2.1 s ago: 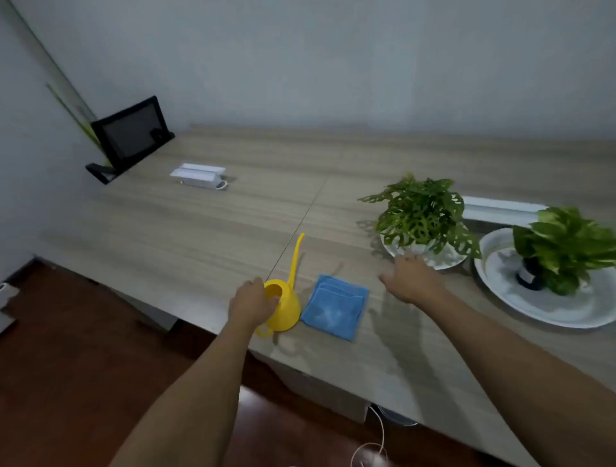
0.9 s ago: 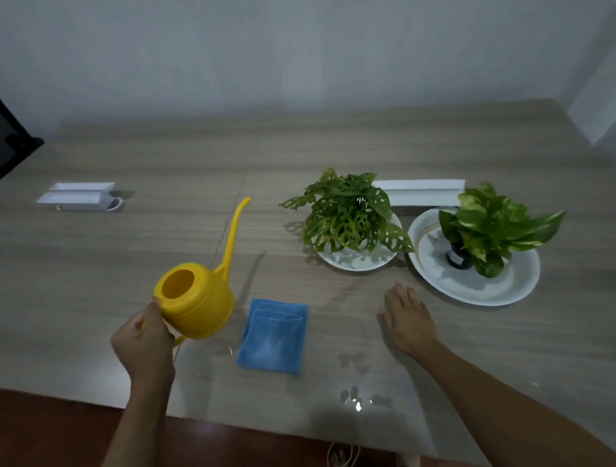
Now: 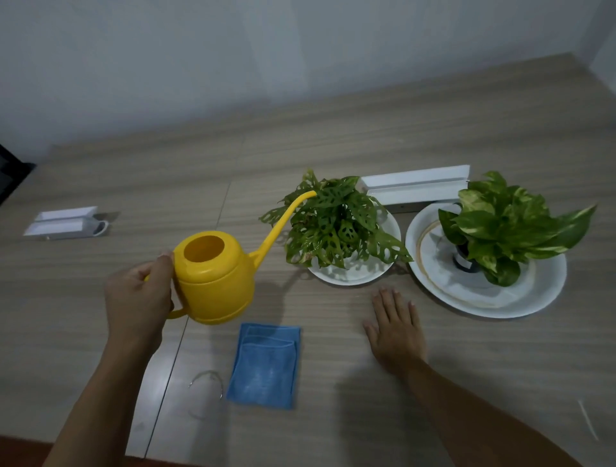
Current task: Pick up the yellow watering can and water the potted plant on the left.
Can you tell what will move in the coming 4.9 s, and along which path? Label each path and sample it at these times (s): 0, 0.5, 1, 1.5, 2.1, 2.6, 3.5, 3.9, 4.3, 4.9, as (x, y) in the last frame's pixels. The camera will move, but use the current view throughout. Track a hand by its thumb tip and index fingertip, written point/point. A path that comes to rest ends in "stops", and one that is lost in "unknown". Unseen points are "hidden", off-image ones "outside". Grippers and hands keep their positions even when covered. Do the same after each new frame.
yellow watering can: (214, 278) (216, 270) (209, 260) (200, 258) (204, 259) (189, 258) (191, 250) (187, 260) (198, 249) (188, 259)
left hand: (165, 250)/(165, 291) (172, 232)/(167, 274) (168, 219)/(159, 260) (155, 216)/(153, 258) (159, 214)/(151, 256) (144, 210)/(136, 254) (143, 201)/(139, 246) (141, 207)/(130, 256) (151, 199)/(143, 244) (142, 203)/(136, 251)

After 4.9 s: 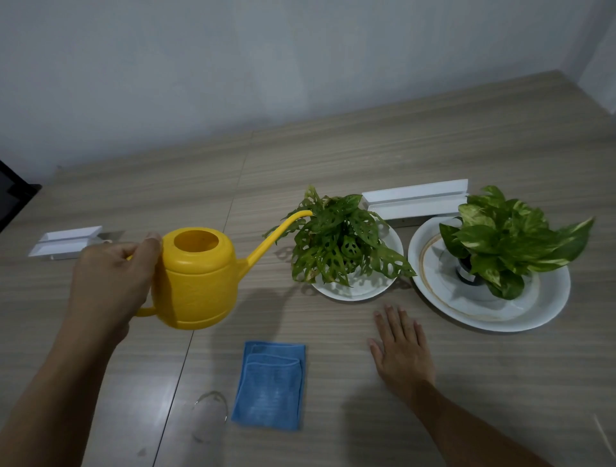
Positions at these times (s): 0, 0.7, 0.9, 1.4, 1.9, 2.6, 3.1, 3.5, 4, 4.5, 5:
yellow watering can: (196, 279) (201, 266) (193, 274) (205, 275) (200, 265) (212, 272) (207, 270) (203, 268) (200, 262) (234, 300) (337, 310)
left hand: (153, 227)/(147, 273) (161, 215)/(150, 261) (154, 222)/(142, 267) (166, 221)/(151, 267) (163, 211)/(151, 257) (175, 216)/(165, 266) (172, 215)/(169, 262) (167, 211)/(154, 259) (166, 202)/(154, 250) (189, 278)/(184, 308) (288, 266)/(284, 305)
right hand: (375, 342)/(382, 317) (375, 343)/(381, 319) (374, 342)/(382, 317) (374, 342)/(382, 317) (374, 342)/(381, 317) (373, 343)/(381, 318) (374, 343)/(382, 320) (374, 343)/(382, 320) (375, 339)/(383, 326) (417, 376)/(418, 373) (566, 383)/(571, 362)

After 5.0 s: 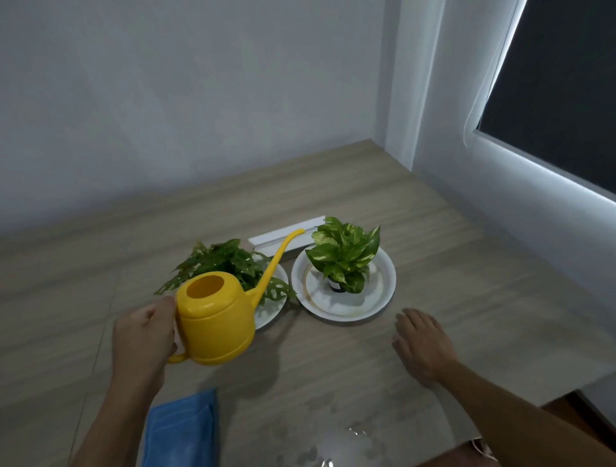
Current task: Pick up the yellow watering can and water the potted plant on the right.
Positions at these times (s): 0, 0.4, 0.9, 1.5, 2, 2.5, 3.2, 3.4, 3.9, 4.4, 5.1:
yellow watering can: (216, 319) (267, 288) (278, 280) (279, 278) (279, 281) (274, 277) (294, 279) (288, 278) (290, 276) (285, 270) (279, 261)
left hand: (169, 294)/(167, 325) (227, 256)/(228, 288) (244, 243)/(236, 282) (244, 238)/(248, 275) (243, 239)/(245, 276) (241, 235)/(233, 277) (257, 238)/(259, 278) (253, 236)/(255, 276) (256, 231)/(258, 272) (253, 222)/(252, 263) (248, 213)/(245, 252)
right hand: (398, 336)/(401, 322) (409, 304)/(410, 284) (408, 310)/(409, 298) (408, 309)/(408, 294) (408, 310)/(407, 295) (409, 307)/(406, 287) stops

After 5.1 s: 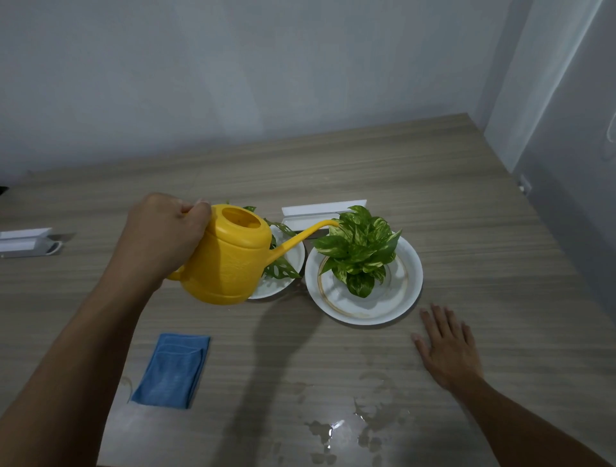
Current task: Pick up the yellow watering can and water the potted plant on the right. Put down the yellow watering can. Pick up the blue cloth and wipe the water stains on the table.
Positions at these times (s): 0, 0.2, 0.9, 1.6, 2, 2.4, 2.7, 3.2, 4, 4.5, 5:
yellow watering can: (227, 254) (229, 254) (228, 248) (238, 234) (243, 229) (246, 231) (245, 269) (239, 288) (64, 367) (88, 382) (92, 382)
left hand: (205, 195)/(185, 238) (210, 193)/(185, 235) (213, 190)/(190, 230) (230, 170)/(204, 209) (241, 161)/(214, 200) (243, 165)/(212, 204) (218, 219)/(207, 259) (190, 270)/(186, 305) (10, 383)/(5, 407) (39, 396)/(51, 421) (131, 392)/(133, 373)
right hand: (419, 334)/(427, 311) (419, 334)/(427, 309) (418, 335)/(427, 314) (419, 334)/(429, 309) (419, 335)/(428, 311) (418, 336)/(427, 315) (419, 330)/(430, 306) (383, 351)/(385, 348) (237, 350)/(253, 337) (242, 341)/(255, 323) (253, 336)/(262, 317)

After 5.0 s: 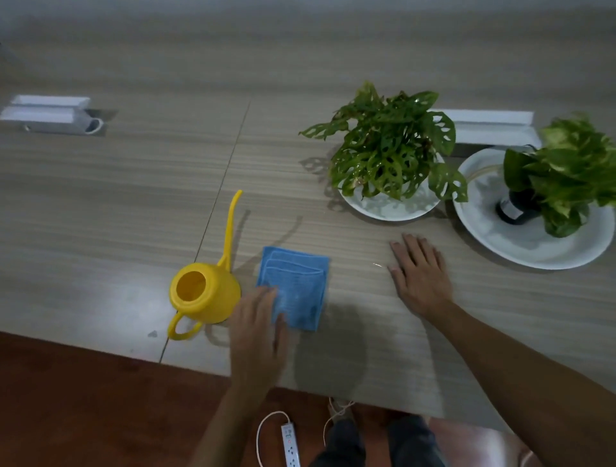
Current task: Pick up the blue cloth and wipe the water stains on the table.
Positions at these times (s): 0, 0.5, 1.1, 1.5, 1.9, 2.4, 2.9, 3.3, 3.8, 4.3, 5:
folded blue cloth: (293, 287) (363, 314) (340, 271) (361, 285) (342, 324) (351, 326) (364, 324) (345, 339) (347, 314) (367, 285) (373, 267)
left hand: (281, 314)/(274, 291) (387, 320)/(385, 290) (361, 275)/(353, 249) (388, 289)/(381, 262) (374, 330)/(363, 299) (381, 331)/(375, 301) (386, 331)/(390, 300) (377, 347)/(368, 315) (382, 320)/(368, 291) (401, 288)/(391, 261) (402, 263)/(382, 242)
right hand: (393, 265)/(396, 244) (395, 263)/(397, 240) (425, 275)/(430, 251) (426, 277)/(432, 251) (426, 277)/(431, 251) (425, 277)/(431, 252) (426, 273)/(432, 251) (425, 276)/(430, 252) (425, 276)/(430, 251) (426, 276)/(432, 254) (467, 300)/(473, 275)

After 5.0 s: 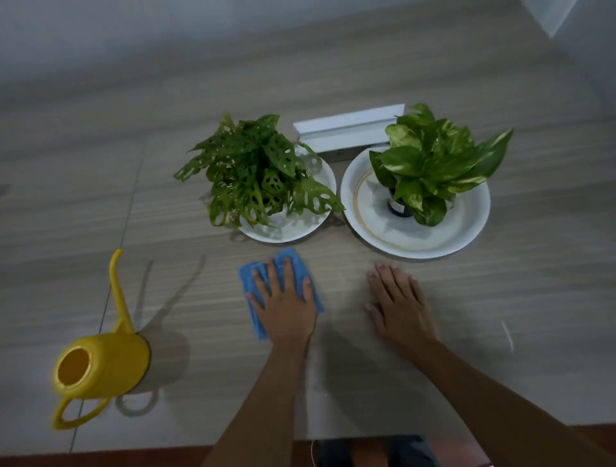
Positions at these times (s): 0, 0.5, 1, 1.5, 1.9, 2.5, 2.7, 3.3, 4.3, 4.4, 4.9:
folded blue cloth: (280, 292) (281, 306) (264, 342) (289, 372) (265, 354) (348, 373) (378, 329) (344, 318) (400, 311) (399, 346) (404, 357)
left hand: (304, 281)/(284, 263) (305, 292)/(282, 273) (292, 327)/(267, 306) (324, 362)/(301, 333) (294, 347)/(275, 320) (385, 369)/(365, 336) (407, 328)/(392, 296) (371, 312)/(350, 285) (430, 310)/(409, 280) (430, 342)/(403, 311) (439, 350)/(413, 318)
right hand: (371, 305)/(375, 276) (372, 304)/(376, 275) (373, 304)/(375, 274) (373, 304)/(376, 276) (374, 309)/(379, 282) (472, 301)/(473, 275) (477, 302)/(477, 274) (480, 303)/(478, 274) (540, 281)/(535, 254) stops

